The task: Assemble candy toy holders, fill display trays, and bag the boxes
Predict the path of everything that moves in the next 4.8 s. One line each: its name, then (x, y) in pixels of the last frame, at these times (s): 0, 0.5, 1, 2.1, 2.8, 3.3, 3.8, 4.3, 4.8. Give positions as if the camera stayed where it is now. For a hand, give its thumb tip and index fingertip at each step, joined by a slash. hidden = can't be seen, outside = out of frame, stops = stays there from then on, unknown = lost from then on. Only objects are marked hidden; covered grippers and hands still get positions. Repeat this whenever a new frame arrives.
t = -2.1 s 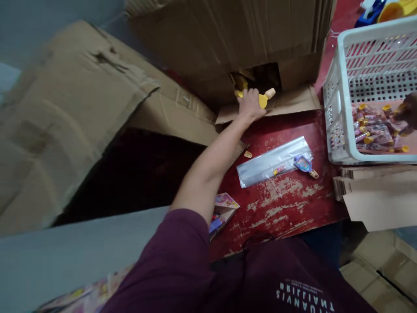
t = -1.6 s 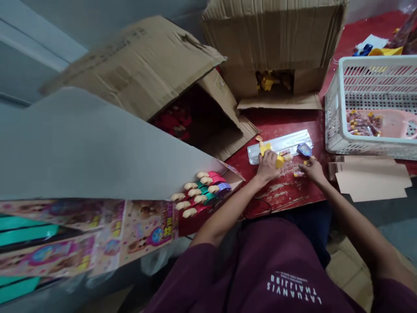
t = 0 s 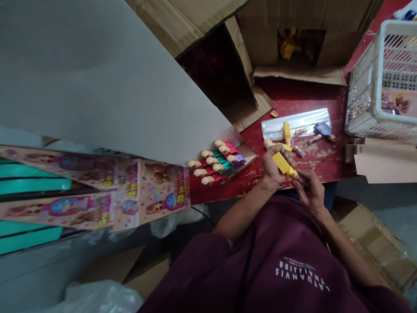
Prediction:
yellow candy toy holder: (283, 146) (283, 146) (283, 146) (283, 146) (279, 154) (289, 177) (291, 192) (294, 200) (292, 196)
candy tube with yellow cap: (298, 150) (298, 150) (298, 150) (298, 150) (300, 151) (304, 179) (306, 193) (306, 199) (304, 197)
left hand: (282, 142)/(281, 153) (276, 140)/(279, 154) (281, 144)/(280, 156) (271, 158)/(266, 157) (280, 161)/(276, 154) (297, 188)/(295, 175) (296, 202)/(291, 197) (293, 206)/(289, 198) (294, 205)/(289, 195)
right hand: (295, 181)/(296, 173) (291, 182)/(296, 172) (295, 171)/(290, 181) (292, 175)/(292, 170) (298, 153)/(299, 149) (306, 185)/(303, 175) (306, 202)/(300, 193) (303, 201)/(305, 209) (304, 205)/(299, 198)

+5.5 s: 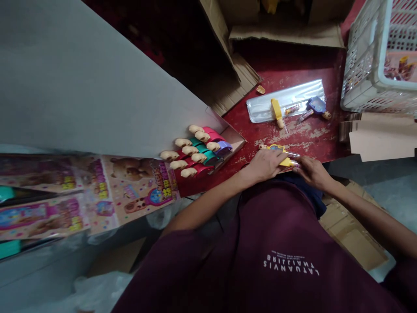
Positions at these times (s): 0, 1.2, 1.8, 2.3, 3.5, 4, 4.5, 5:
yellow candy toy holder: (276, 148) (276, 148) (276, 148) (276, 148) (276, 148) (276, 148) (268, 136) (270, 138)
yellow candy toy holder: (285, 162) (276, 151) stops
yellow candy toy holder: (276, 110) (288, 128) (292, 179) (289, 190) (284, 188) (251, 156) (219, 122) (221, 124)
candy tube with yellow cap: (295, 163) (292, 155) stops
candy tube with yellow cap: (291, 110) (323, 134) (307, 181) (303, 192) (297, 191) (273, 158) hidden hidden
left hand: (284, 166)/(284, 159) (290, 134)/(290, 122) (296, 189)/(298, 179) (294, 199)/(291, 190) (288, 199)/(284, 190) (245, 157)/(242, 146) (219, 125)/(220, 121) (221, 126)/(222, 123)
right hand: (294, 169)/(291, 162) (319, 142)/(317, 129) (308, 188)/(300, 178) (301, 197)/(298, 192) (294, 195)/(291, 190) (279, 165)/(274, 158) (272, 141)/(271, 130) (271, 141)/(271, 133)

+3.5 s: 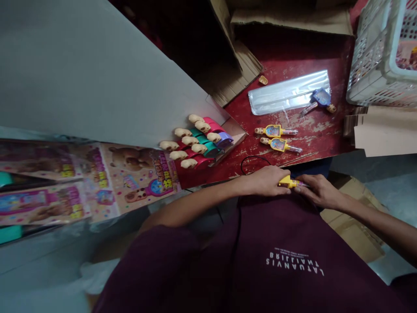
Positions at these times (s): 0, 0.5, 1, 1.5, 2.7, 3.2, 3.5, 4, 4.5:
yellow candy toy holder: (272, 130) (272, 130) (270, 129) (272, 131) (267, 117) (235, 124) (235, 126) (224, 126) (228, 122)
yellow candy toy holder: (286, 182) (255, 147) (221, 112) (223, 115) (228, 118) (224, 116) (223, 115) (212, 111) (217, 112)
candy tube with yellow cap: (299, 184) (276, 151) hidden hidden hidden hidden hidden hidden hidden
left hand: (290, 192)/(286, 184) (247, 148)/(244, 136) (221, 115)/(222, 111) (222, 117)/(224, 114) (225, 122)/(226, 114) (218, 112)/(222, 115) (214, 114)/(218, 109) (208, 124)/(211, 116) (220, 121)/(218, 118)
right hand: (296, 189)/(293, 184) (282, 157)/(276, 150) (274, 134)/(273, 123) (273, 134)/(274, 126) (263, 125)/(264, 110) (231, 129)/(231, 124) (230, 132)/(233, 127) (226, 131)/(223, 123) (247, 124)/(243, 120)

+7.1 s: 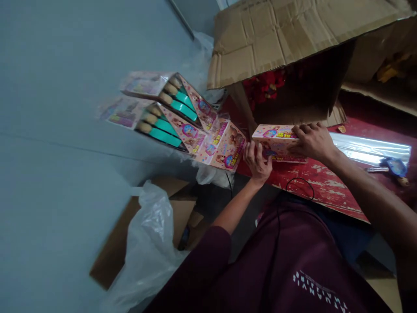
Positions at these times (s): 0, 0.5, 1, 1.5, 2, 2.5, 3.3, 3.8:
pink printed display box: (281, 143) (290, 143) (289, 140) (288, 140) (287, 140) (288, 136) (295, 137) (304, 161)
left hand: (273, 158)/(264, 148) (299, 164)/(298, 162) (298, 164)/(298, 162) (285, 159)/(278, 156) (283, 157)/(265, 151) unknown
right hand: (291, 147)/(295, 131) (294, 150)/(301, 130) (294, 150)/(299, 127) (296, 151)/(299, 128) (296, 154)/(300, 129) (305, 153)/(297, 132) (355, 140)/(358, 134) (353, 142)/(357, 139)

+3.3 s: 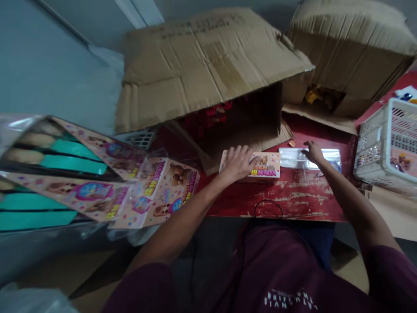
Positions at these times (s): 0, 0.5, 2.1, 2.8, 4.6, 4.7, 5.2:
pink printed display box: (251, 164) (264, 188) stops
clear plastic bag: (310, 159) (309, 159) (311, 151) (352, 162) (271, 154) (272, 154) (266, 170)
left hand: (260, 159)/(255, 155) (273, 181)/(271, 171) (293, 115)/(291, 118) (310, 147)/(307, 137) (248, 160)/(257, 159) (246, 168)/(252, 163) (230, 207)/(237, 203)
right hand: (303, 150)/(305, 145) (303, 151)/(305, 148) (348, 161)/(339, 161) (402, 157)/(390, 172) (297, 168)/(296, 172) (300, 175)/(296, 174) (297, 208)/(293, 208)

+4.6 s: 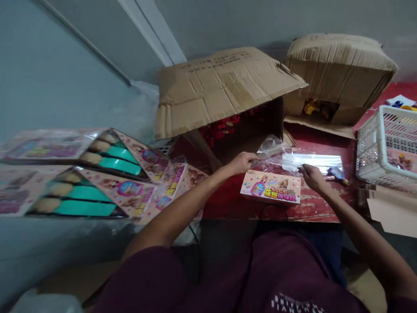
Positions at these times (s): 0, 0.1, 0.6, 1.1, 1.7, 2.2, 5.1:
pink printed display box: (271, 188) (271, 188) (271, 188) (271, 188) (271, 188) (271, 188) (281, 168)
clear plastic bag: (275, 156) (276, 155) (271, 170) (273, 166) (273, 169) (274, 170) (281, 176)
left hand: (255, 162)/(263, 161) (253, 168)/(259, 164) (239, 205)/(246, 201) (244, 204)/(246, 203) (245, 176)/(248, 175) (245, 175)/(241, 175) (243, 173)/(263, 176)
right hand: (299, 167)/(300, 172) (302, 174)/(299, 173) (302, 204)/(298, 204) (301, 203)/(296, 203) (300, 203)/(297, 203) (300, 204)/(297, 203) (311, 189)/(302, 186)

